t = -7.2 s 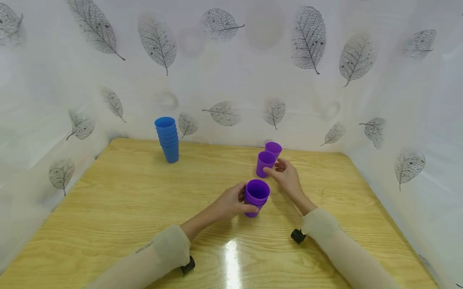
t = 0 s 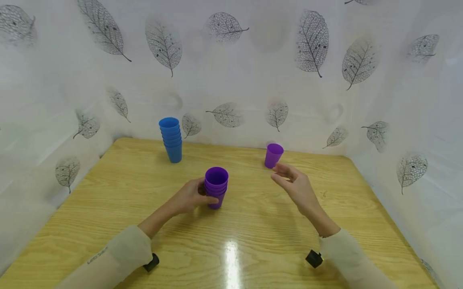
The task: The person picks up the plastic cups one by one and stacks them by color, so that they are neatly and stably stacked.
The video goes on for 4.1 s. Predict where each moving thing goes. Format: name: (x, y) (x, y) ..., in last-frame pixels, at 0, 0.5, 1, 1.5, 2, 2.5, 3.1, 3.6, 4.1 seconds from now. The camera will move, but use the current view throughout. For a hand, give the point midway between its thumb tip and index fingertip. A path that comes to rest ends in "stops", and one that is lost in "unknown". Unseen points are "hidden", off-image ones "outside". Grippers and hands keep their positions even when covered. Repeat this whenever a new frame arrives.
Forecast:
right hand: (273, 170) (290, 170) (294, 167) (289, 161) (282, 157) (275, 152) (272, 151) (273, 151) (275, 154)

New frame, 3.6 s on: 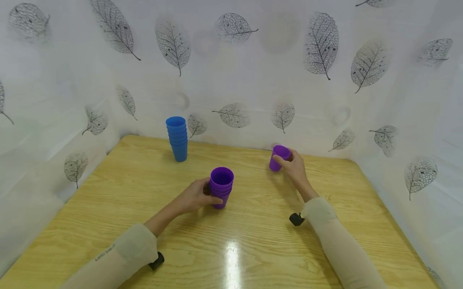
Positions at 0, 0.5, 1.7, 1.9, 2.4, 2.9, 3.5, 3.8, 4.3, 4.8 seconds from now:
purple plastic cup: (279, 157) (282, 160) (273, 173) (271, 174) (258, 174) (248, 166) (229, 160) (226, 162) (228, 166) (221, 173)
right hand: (279, 153) (281, 155) (271, 168) (268, 168) (256, 168) (245, 159) (226, 154) (223, 157) (225, 162) (228, 162)

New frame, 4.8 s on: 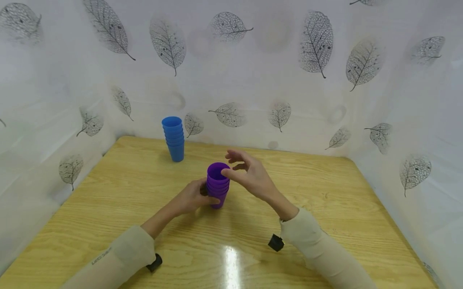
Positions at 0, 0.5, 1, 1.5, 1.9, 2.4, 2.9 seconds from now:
stack of purple plastic cups: (218, 192) (218, 192) (218, 187) (217, 178) (214, 169) (213, 159) hidden
purple plastic cup: (218, 173) (219, 173) (219, 170) (217, 161) (216, 152) (214, 142) hidden
left hand: (219, 191) (219, 191) (218, 188) (217, 179) (214, 170) (213, 159) unknown
right hand: (224, 162) (236, 166) (253, 175) (273, 173) (284, 174) (295, 177) unknown

